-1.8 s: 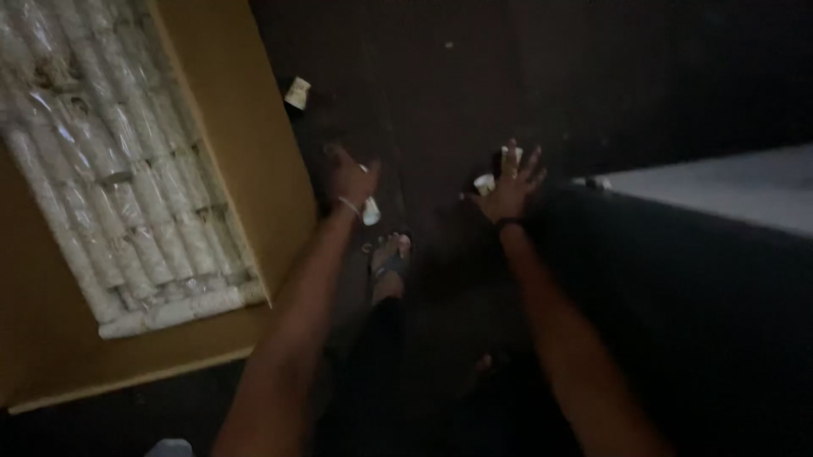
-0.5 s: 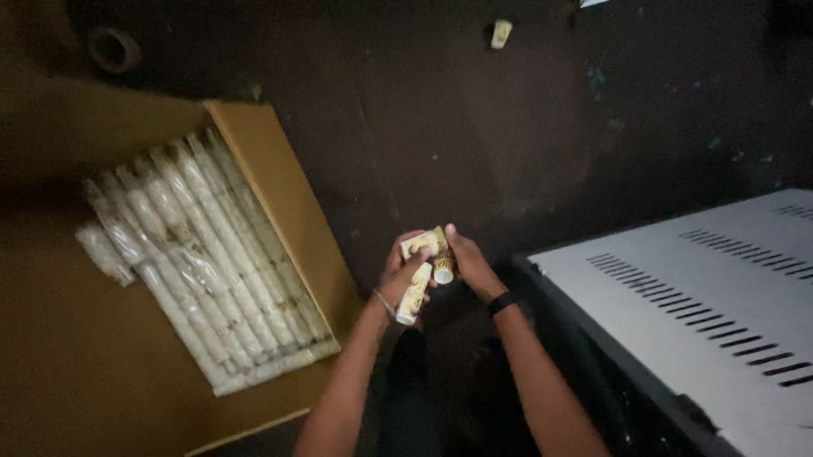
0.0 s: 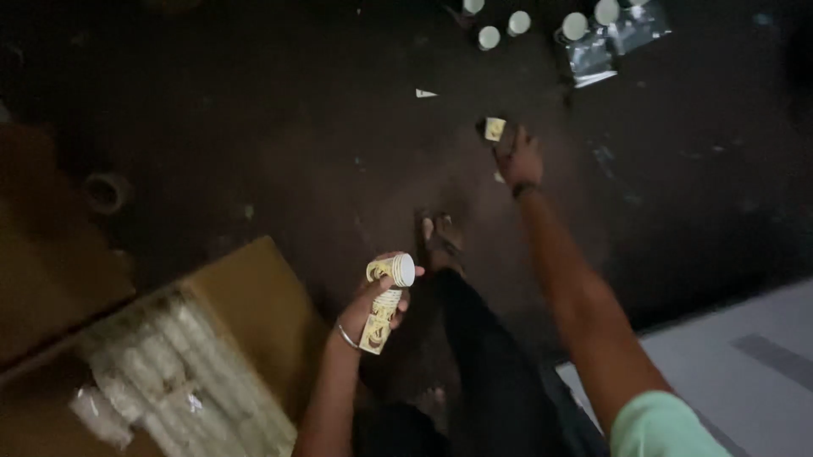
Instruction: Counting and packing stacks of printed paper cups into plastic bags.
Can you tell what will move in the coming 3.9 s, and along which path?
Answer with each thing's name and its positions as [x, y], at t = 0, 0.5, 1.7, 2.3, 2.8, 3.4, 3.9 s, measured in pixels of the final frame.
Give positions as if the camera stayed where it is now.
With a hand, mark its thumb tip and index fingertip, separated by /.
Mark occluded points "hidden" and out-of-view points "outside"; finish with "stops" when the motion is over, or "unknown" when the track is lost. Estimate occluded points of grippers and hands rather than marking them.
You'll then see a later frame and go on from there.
printed paper cup: [389, 269] [378, 287] hidden hidden hidden hidden hidden
small stack of printed paper cups: [380, 321] [377, 337] outside outside outside outside outside
printed paper cup: [494, 128] [389, 267] hidden hidden hidden hidden hidden
left hand: [388, 275]/[401, 252] [371, 285]/[374, 277] outside outside outside outside outside
right hand: [494, 145]/[518, 122] [401, 275]/[389, 256] outside outside outside outside outside

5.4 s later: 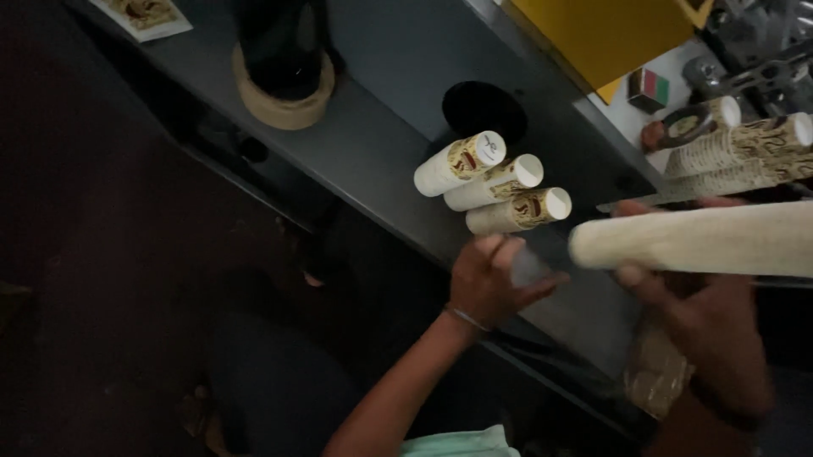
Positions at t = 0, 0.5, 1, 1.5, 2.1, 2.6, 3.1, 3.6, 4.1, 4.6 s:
tall stack of printed paper cups: [699, 240] [602, 244] [602, 262] hidden hidden hidden hidden hidden hidden hidden
tall stack of printed paper cups: [724, 182] [724, 182] [724, 182] [765, 206] [698, 284] [680, 323] [769, 340] [674, 245] stops
short stack of printed paper cups: hidden hidden hidden hidden hidden hidden [621, 310] [628, 306] [634, 321] [665, 332]
left hand: [557, 277]/[518, 240] [549, 267]/[526, 243] [543, 280]/[529, 257] [596, 330]/[586, 290] [580, 296]/[563, 268] [597, 329]/[584, 299] [593, 324]/[584, 292] [578, 330]/[564, 297] [573, 340]/[564, 315] outside/[731, 412]
right hand: [620, 265]/[675, 198] [557, 269]/[595, 220] [587, 272]/[617, 252] outside [602, 296]/[637, 253] [648, 337]/[682, 289] [672, 336]/[724, 297] [626, 251]/[674, 229] [738, 410]/[748, 403] [740, 405]/[751, 396]

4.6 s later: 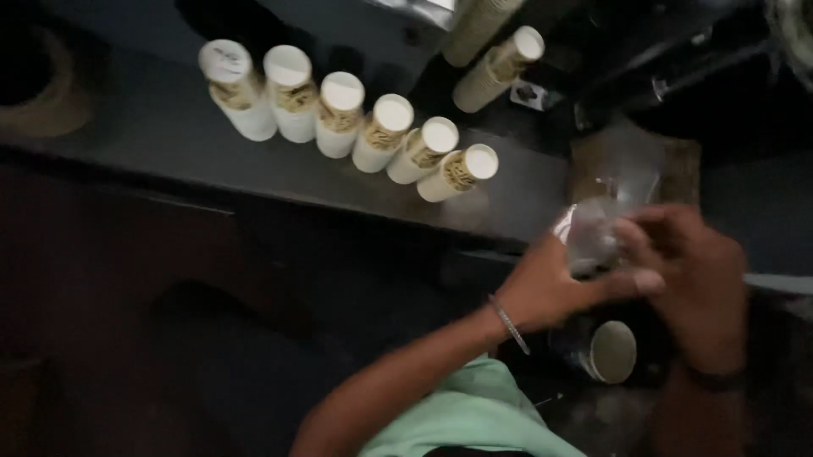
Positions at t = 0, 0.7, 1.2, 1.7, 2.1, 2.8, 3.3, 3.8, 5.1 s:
short stack of printed paper cups: [423, 150] [423, 150] [423, 150] [423, 150] [423, 150] [423, 150] [423, 150] [423, 150] [414, 192]
short stack of printed paper cups: [457, 173] [457, 173] [457, 173] [457, 173] [457, 173] [351, 305] [280, 392] hidden hidden
bunch of clear plastic bags: [610, 209] [409, 322] [435, 299] [427, 335] [558, 227] [413, 403] [355, 341] [292, 308] [502, 221]
clear plastic bag: hidden hidden [260, 305] [376, 275] [488, 271] [373, 341] [291, 391] hidden hidden
left hand: [634, 279]/[609, 245] [402, 334]/[406, 335] [301, 366]/[295, 366] [378, 325]/[385, 334] [490, 263]/[501, 241] [399, 341]/[394, 329] [245, 375]/[275, 342] [264, 367]/[271, 360] [426, 262]/[429, 242]
right hand: [626, 235]/[639, 222] [397, 367]/[416, 305] [404, 332]/[404, 318] [412, 344]/[404, 342] [520, 220]/[522, 200] [385, 380]/[390, 360] [329, 367]/[338, 323] [284, 393]/[263, 334] [469, 216]/[467, 197]

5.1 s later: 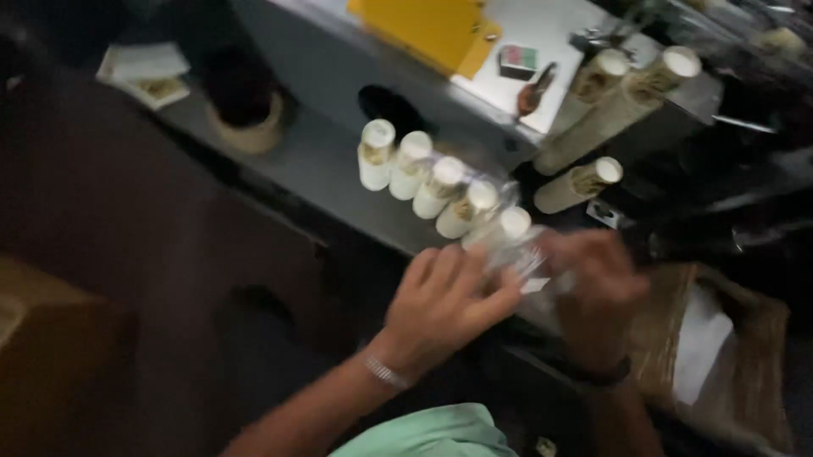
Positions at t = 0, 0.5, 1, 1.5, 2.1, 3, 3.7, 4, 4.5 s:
short stack of printed paper cups: [466, 209] [466, 209] [466, 209] [466, 209] [466, 209] [466, 209] [451, 298] [435, 333] [360, 370]
short stack of printed paper cups: [498, 231] [439, 327] [397, 325] outside outside hidden hidden hidden hidden
bunch of clear plastic bags: [565, 273] [491, 287] [426, 298] [365, 310] [425, 318] [442, 354] [445, 347] [387, 394] hidden
clear plastic bag: [508, 248] [426, 337] [392, 329] outside outside hidden hidden hidden hidden
clear plastic bag: hidden hidden hidden hidden [257, 329] [424, 318] [459, 292] [434, 330] [359, 371]
left hand: [494, 292]/[501, 275] [427, 329]/[424, 307] [376, 341]/[385, 315] [266, 374]/[258, 348] [169, 345]/[198, 336] [435, 337]/[423, 326] [410, 315]/[408, 289] [393, 333]/[377, 321] [367, 339]/[374, 307]

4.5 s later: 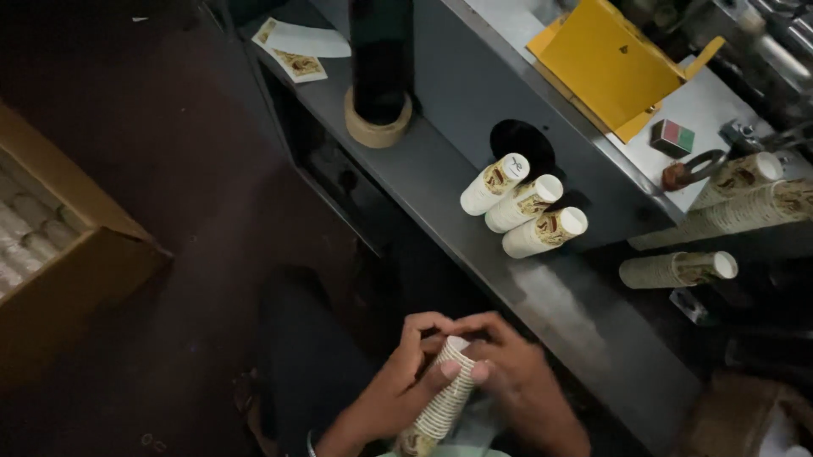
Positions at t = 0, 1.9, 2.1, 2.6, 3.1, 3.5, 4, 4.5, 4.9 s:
small stack of printed paper cups: [545, 232] [545, 232] [545, 232] [551, 251] [520, 308] [499, 380] [398, 335] hidden hidden
bunch of clear plastic bags: hidden [458, 364] hidden hidden hidden hidden [475, 342] [431, 341] [436, 311]
clear plastic bag: hidden [454, 326] [497, 268] [561, 233] [527, 308] [500, 370] [401, 338] hidden hidden
left hand: [460, 370]/[463, 337] [452, 362]/[438, 355] [503, 332]/[498, 324] [540, 309]/[544, 277] [491, 324]/[499, 294] [497, 362]/[504, 347] [345, 325]/[345, 324] [409, 345]/[413, 347] [444, 353]/[436, 351]
right hand: [466, 356]/[453, 350] [449, 402]/[449, 395] [519, 337]/[528, 327] [576, 270]/[581, 254] [515, 346]/[523, 334] [506, 365]/[504, 359] [448, 377]/[465, 314] [423, 365]/[435, 314] [472, 370]/[473, 363]

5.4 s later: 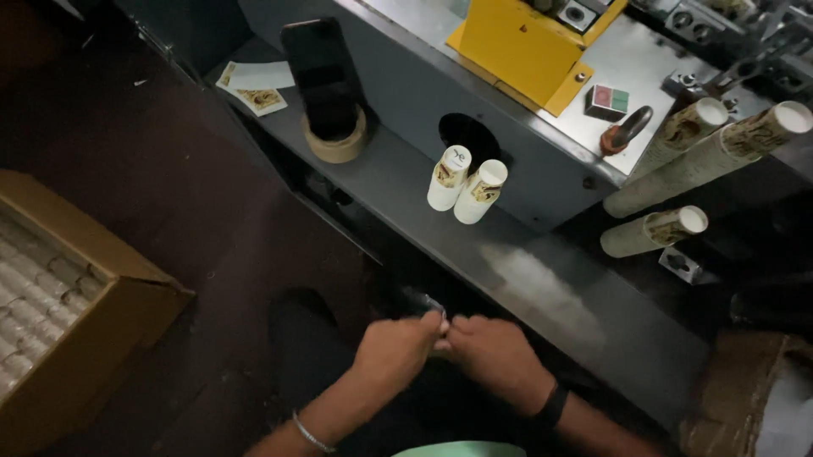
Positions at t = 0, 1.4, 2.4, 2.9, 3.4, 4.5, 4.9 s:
short stack of printed paper cups: [480, 192] [472, 374] hidden hidden hidden hidden hidden
long stack of printed paper cups: hidden outside outside [614, 224] [474, 162] [478, 155] [599, 196]
left hand: [443, 327]/[437, 323] [454, 353]/[458, 332] [448, 283]/[444, 256] [509, 271]/[500, 224] [474, 200]/[437, 182] [476, 201]/[444, 187] [477, 201]/[432, 184]
right hand: [439, 346]/[450, 339] [514, 374]/[498, 352] outside [642, 258]/[680, 199] [476, 184]/[488, 138] [461, 195]/[470, 161] [547, 217]/[595, 181]

